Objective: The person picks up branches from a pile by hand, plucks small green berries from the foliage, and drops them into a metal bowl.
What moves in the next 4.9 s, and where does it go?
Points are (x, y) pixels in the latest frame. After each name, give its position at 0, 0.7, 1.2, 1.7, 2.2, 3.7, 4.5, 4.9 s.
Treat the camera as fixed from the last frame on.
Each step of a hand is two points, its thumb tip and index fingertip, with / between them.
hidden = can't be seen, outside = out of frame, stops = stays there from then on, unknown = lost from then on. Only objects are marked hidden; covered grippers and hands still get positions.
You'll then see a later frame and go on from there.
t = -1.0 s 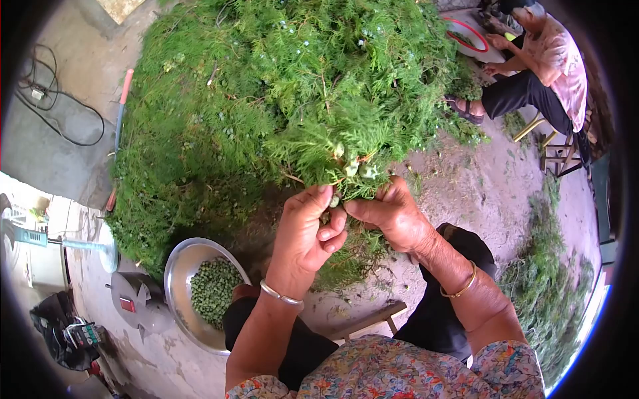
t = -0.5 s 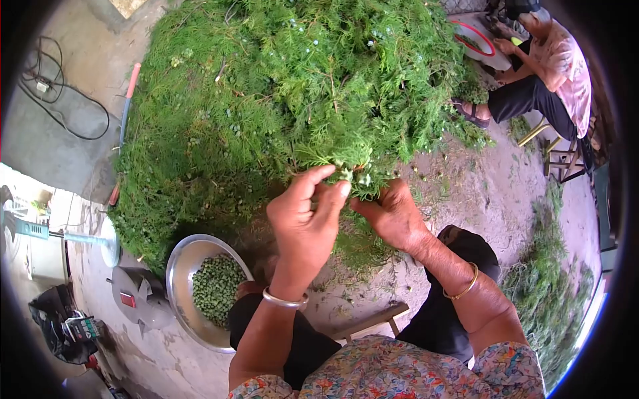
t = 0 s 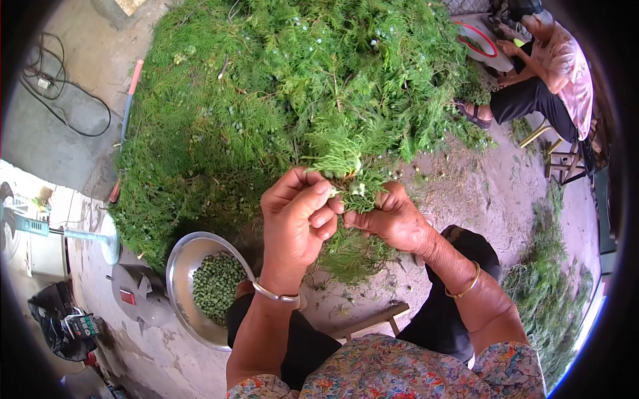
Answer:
leafy cypress branch with berries: (351, 188) (359, 184) (356, 192) (360, 181) (359, 182) (352, 189) (360, 198) (362, 198)
handful of small green berries: hidden hidden (326, 199) (197, 211) hidden hidden hidden hidden
left hand: (326, 184)/(323, 184) (331, 195)/(336, 187) (317, 180)/(327, 179) (184, 197)/(194, 202) (194, 289)/(178, 285) (370, 236)/(374, 208) (312, 197)/(304, 182) (351, 206)/(326, 173)
right hand: (344, 216)/(350, 219) (358, 212)/(376, 223) (355, 216)/(383, 225) (393, 151)/(372, 171) (403, 142)/(363, 159) (378, 181)/(335, 178) (355, 202)/(345, 176) (358, 194)/(354, 176)

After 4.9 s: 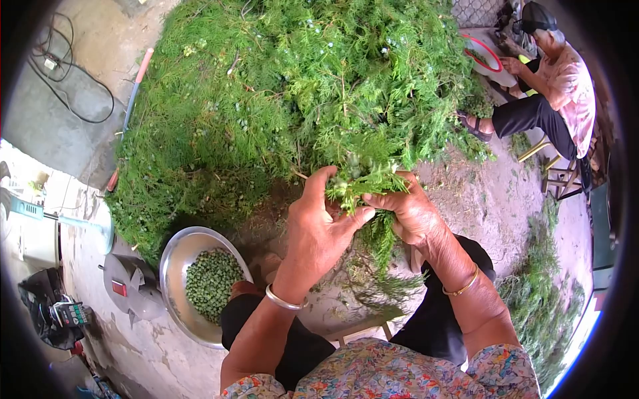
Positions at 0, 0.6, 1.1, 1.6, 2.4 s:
leafy cypress branch with berries: (371, 199) (393, 197) (389, 205) (386, 206) (399, 193)
small cypress sprig with berries: hidden hidden (359, 199) (352, 200) (322, 197)
left hand: (360, 207)/(338, 173) (364, 190)/(364, 172) (376, 209)/(367, 172) (368, 213)/(364, 199) (303, 184)/(329, 179)
right hand: (367, 196)/(363, 178) (383, 182)/(375, 174) (378, 191)/(373, 175) (368, 197)/(365, 187) (403, 162)/(388, 154)

